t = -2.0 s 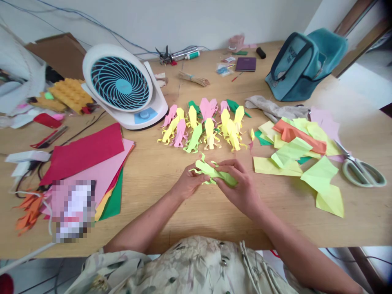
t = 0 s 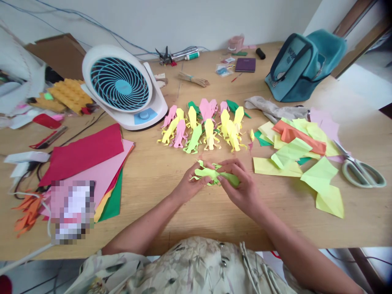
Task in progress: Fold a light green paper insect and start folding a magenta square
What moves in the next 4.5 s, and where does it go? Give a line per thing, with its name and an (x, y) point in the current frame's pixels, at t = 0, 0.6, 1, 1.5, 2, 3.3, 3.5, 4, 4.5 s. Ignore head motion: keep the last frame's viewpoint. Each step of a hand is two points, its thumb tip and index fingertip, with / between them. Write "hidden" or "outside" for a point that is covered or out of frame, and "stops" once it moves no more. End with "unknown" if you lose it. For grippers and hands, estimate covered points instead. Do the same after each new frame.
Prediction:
left hand: (211, 177)/(212, 170) (212, 180)/(213, 172) (209, 178)/(210, 170) (211, 179)/(211, 171) (209, 177)/(210, 171) (209, 179)/(207, 166) (208, 179)/(207, 171) (209, 181)/(208, 176) (210, 183)/(210, 178)
right hand: (220, 177)/(218, 174) (219, 177)/(220, 177) (218, 180)/(217, 176) (220, 178)/(217, 174) (219, 177)/(216, 175) (222, 181)/(215, 174) (219, 186)/(214, 178) stops

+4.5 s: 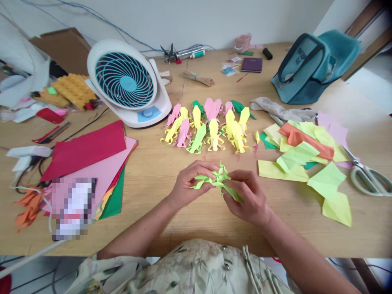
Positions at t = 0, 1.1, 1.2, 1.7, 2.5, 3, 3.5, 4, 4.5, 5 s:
left hand: (215, 185)/(215, 180) (214, 185)/(217, 183) (215, 186)/(216, 183) (218, 186)/(213, 182) (219, 184)/(217, 180) (218, 175)/(212, 176) (221, 178)/(217, 169) (216, 170)/(213, 171) (213, 171)/(210, 177) (214, 172)/(210, 179)
right hand: (225, 189)/(222, 183) (226, 189)/(223, 186) (226, 189)/(223, 186) (225, 189)/(225, 186) (224, 187)/(223, 186) (223, 181)/(221, 183) (226, 172)/(224, 177) (225, 174)/(223, 179) (223, 174)/(225, 174) (219, 178)/(222, 179)

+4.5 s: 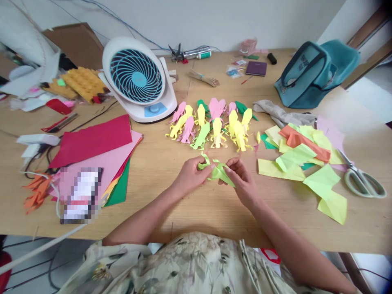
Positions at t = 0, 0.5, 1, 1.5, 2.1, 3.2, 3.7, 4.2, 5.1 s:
left hand: (216, 165)/(212, 171) (217, 166)/(212, 173) (212, 166)/(213, 154) (210, 165)/(211, 147) (204, 161)/(207, 155) (214, 171)/(212, 162) (214, 170)/(211, 164) (215, 169)/(217, 171) (212, 179)/(213, 183)
right hand: (225, 168)/(227, 169) (221, 171)/(223, 173) (223, 169)/(223, 167) (224, 168)/(228, 168) (224, 167)/(227, 167) (217, 173)/(222, 169) (217, 173)/(224, 171) (219, 175)/(218, 174) (220, 175)/(223, 172)

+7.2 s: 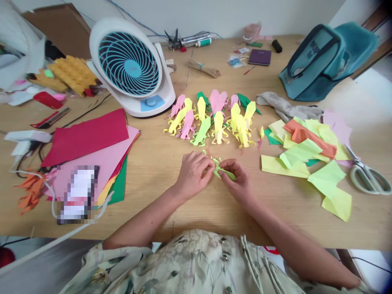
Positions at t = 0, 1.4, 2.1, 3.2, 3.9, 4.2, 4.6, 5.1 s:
left hand: (213, 167)/(212, 170) (218, 171)/(213, 171) (217, 172)/(213, 170) (218, 173)/(218, 170) (218, 166)/(212, 165) (219, 166)/(211, 168) (212, 161)/(209, 163) (212, 164)/(214, 162)

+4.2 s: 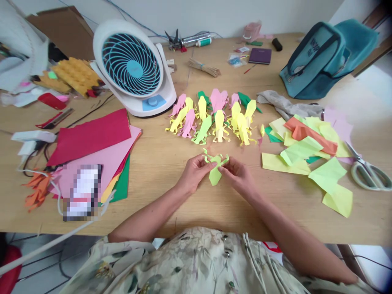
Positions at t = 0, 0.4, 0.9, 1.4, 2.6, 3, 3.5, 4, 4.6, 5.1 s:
light green paper insect: (216, 168) (218, 168) (218, 165) (217, 163) (217, 170) (219, 169) (219, 170) (220, 172) (220, 171) (227, 165)
left hand: (220, 164)/(212, 166) (214, 158)/(211, 161) (213, 162)/(215, 160) (213, 163)/(215, 160) (214, 166)/(218, 158) (214, 165)/(215, 156) (215, 168)/(221, 166) (216, 166)/(218, 160) (218, 167)/(215, 171) (207, 163)/(212, 152)
right hand: (217, 168)/(220, 170) (220, 164)/(225, 169) (222, 165)/(227, 169) (224, 169)/(227, 172) (218, 172)/(219, 171) (217, 170)/(224, 172) (218, 171)/(223, 173) (216, 173)/(218, 175) (216, 173)/(219, 174) (228, 167)/(228, 170)

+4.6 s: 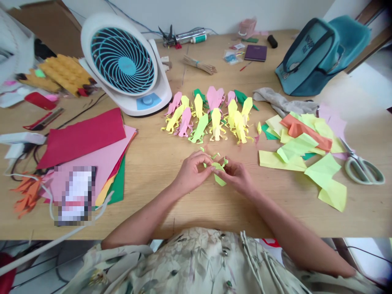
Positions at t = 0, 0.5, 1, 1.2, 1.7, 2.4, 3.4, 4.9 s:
light green paper insect: (217, 170) (224, 163) (222, 170) (223, 169) (223, 170) (222, 169) (222, 175) (217, 170)
left hand: (216, 166)/(213, 170) (204, 162)/(209, 151) (205, 165)/(210, 163) (211, 171)/(214, 163) (211, 173)/(217, 159) (208, 165)/(217, 158) (213, 175)/(223, 169) (214, 173)/(219, 167)
right hand: (214, 172)/(217, 173) (226, 165)/(226, 168) (220, 173)/(227, 177) (224, 170)/(224, 176) (221, 171)/(222, 176) (220, 173)/(226, 176) (218, 180)/(226, 183) (220, 169)/(222, 166)

